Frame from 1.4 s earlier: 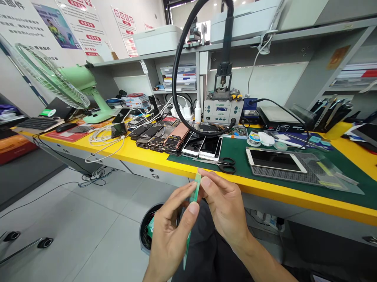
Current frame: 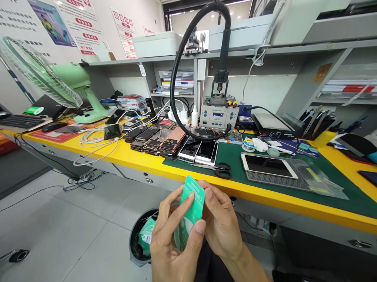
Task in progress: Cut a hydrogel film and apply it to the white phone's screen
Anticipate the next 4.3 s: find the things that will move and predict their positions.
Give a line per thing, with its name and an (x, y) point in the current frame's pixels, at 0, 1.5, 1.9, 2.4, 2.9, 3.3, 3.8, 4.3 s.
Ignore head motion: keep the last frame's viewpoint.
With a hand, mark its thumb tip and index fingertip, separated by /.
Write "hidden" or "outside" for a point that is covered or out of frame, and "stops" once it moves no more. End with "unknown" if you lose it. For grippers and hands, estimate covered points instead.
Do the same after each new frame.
green printed backing sheet: (188, 213) (196, 219) (188, 212) (183, 216) (190, 250) (188, 219) (187, 214) (192, 219)
clear hydrogel film: (188, 213) (196, 219) (188, 212) (183, 216) (190, 250) (188, 219) (187, 214) (192, 219)
left hand: (196, 218)/(193, 196) (183, 223)/(190, 215) (156, 206)/(158, 196) (173, 209)/(178, 202) (187, 226)/(195, 225) (180, 225)/(193, 216) (180, 224)/(194, 213) (181, 228)/(195, 214)
right hand: (206, 190)/(198, 186) (210, 215)/(206, 208) (198, 214)/(197, 220) (193, 224)/(194, 229) (198, 199)/(199, 220) (204, 209)/(201, 212) (211, 204)/(203, 219) (209, 204)/(202, 221)

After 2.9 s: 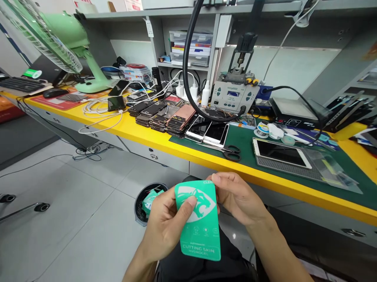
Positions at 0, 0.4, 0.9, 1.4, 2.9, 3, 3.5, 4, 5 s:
green printed backing sheet: (199, 220) (198, 193) (197, 188) (202, 193) (200, 173) (202, 173) (203, 175) (193, 175) (189, 174)
clear hydrogel film: (199, 220) (198, 193) (197, 188) (202, 193) (200, 173) (202, 173) (203, 175) (193, 175) (189, 174)
left hand: (196, 199)/(203, 199) (188, 198)/(204, 191) (187, 197)/(204, 188) (188, 201)/(206, 189) (189, 180)/(207, 172) (190, 181)/(209, 173) (189, 182)/(213, 172) (188, 181)/(203, 177) (190, 182)/(210, 166)
right hand: (210, 176)/(209, 195) (216, 185)/(212, 188) (225, 181)/(213, 195) (223, 181)/(213, 196) (233, 156)/(212, 174) (236, 156)/(214, 174) (244, 159)/(219, 176) (243, 156)/(223, 180) (214, 167)/(196, 178)

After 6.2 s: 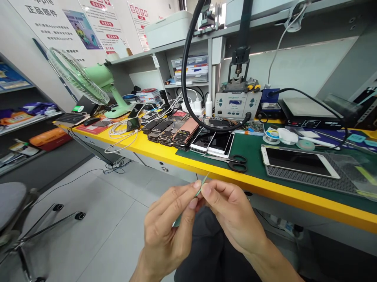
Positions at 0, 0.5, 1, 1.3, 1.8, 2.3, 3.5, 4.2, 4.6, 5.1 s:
green printed backing sheet: (194, 196) (194, 198) (192, 199) (191, 199) (190, 199) (192, 197) (200, 189) (190, 199) (176, 200) (170, 215)
clear hydrogel film: (194, 196) (191, 199) (186, 201) (182, 206) (184, 206) (184, 197) (175, 199) (99, 211) (76, 228) (108, 218)
left hand: (191, 203)/(204, 187) (189, 208)/(201, 191) (186, 208)/(196, 191) (185, 213)/(190, 190) (183, 194)/(185, 189) (176, 188)/(181, 187) (167, 193)/(171, 190) (89, 206)/(90, 203) (70, 220)/(73, 217) (104, 211)/(107, 213)
right hand: (202, 185)/(194, 199) (198, 189)/(193, 204) (196, 192)/(188, 206) (192, 195)/(190, 206) (188, 201)/(201, 207) (199, 201)/(206, 210) (212, 192)/(223, 200) (201, 197)/(200, 195) (176, 200)/(179, 197) (169, 210)/(172, 208)

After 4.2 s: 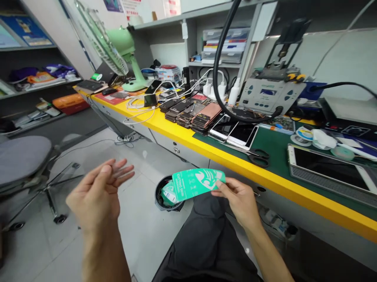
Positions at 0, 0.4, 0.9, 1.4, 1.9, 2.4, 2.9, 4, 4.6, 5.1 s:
green printed backing sheet: (198, 183) (180, 180) (172, 193) (172, 193) (172, 193) (172, 193) (172, 193) hidden hidden hidden
clear hydrogel film: (123, 172) (100, 183) (123, 181) (135, 179) (188, 203) (262, 193) (362, 194) outside (343, 121) outside
left hand: (115, 166)/(115, 164) (96, 175)/(97, 173) (120, 175)/(122, 177) (133, 174)/(136, 175) (185, 201)/(192, 205) (238, 180)/(239, 180) (322, 171)/(306, 170) (362, 136)/(341, 128) (348, 114)/(322, 115) (348, 108)/(324, 116)
right hand: (214, 181)/(212, 180) (182, 181)/(185, 179) (173, 188)/(176, 187) (171, 179)/(173, 179) (197, 195)/(188, 198) (320, 201)/(292, 190) outside outside outside outside

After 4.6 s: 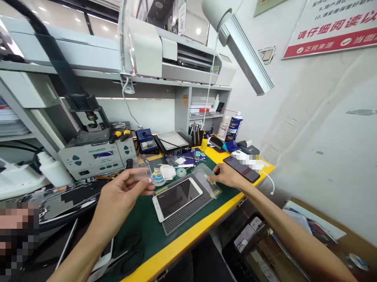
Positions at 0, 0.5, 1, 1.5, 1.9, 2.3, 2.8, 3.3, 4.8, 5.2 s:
clear hydrogel film: (158, 175) (177, 169) (147, 166) (142, 170) (146, 163) (151, 165) (146, 169) (148, 168) (147, 182) (145, 173)
left hand: (153, 176)/(148, 172) (149, 172)/(149, 174) (128, 162)/(132, 165) (128, 166)/(123, 161) (128, 167)/(125, 165) (132, 167)/(127, 170) (125, 164)/(121, 168) (129, 165)/(129, 174) (125, 179)/(138, 176) (130, 181)/(141, 182)
right hand: (207, 180)/(214, 175) (207, 163)/(208, 159) (167, 159)/(173, 161) (162, 165)/(166, 162) (169, 156)/(170, 159) (168, 164)/(173, 162) (168, 161)/(173, 166) (169, 159)/(170, 167) (157, 175)/(154, 182) (150, 182)/(152, 190)

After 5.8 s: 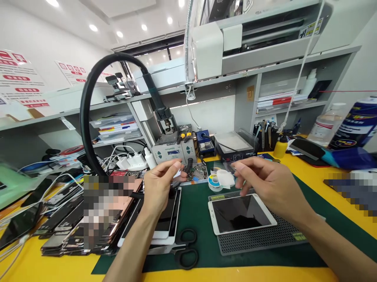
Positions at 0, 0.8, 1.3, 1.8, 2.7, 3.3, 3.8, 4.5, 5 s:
clear hydrogel film: (207, 171) (206, 169) (209, 171) (204, 164) (204, 163) (205, 166) (205, 162) (206, 166) (215, 162)
left hand: (182, 164)/(180, 162) (193, 169)/(193, 169) (202, 174)/(205, 176) (203, 178)/(203, 168) (206, 178)/(207, 170) (216, 187)/(215, 184) (208, 179)/(213, 181) (205, 177)/(203, 176) (210, 182)/(213, 172)
right hand: (234, 165)/(231, 174) (227, 172)/(223, 178) (226, 175)/(221, 175) (227, 172)/(223, 175) (228, 171)/(223, 173) (226, 172)/(221, 175) (227, 171)/(222, 173) (244, 171)/(243, 172) (222, 172)/(219, 159)

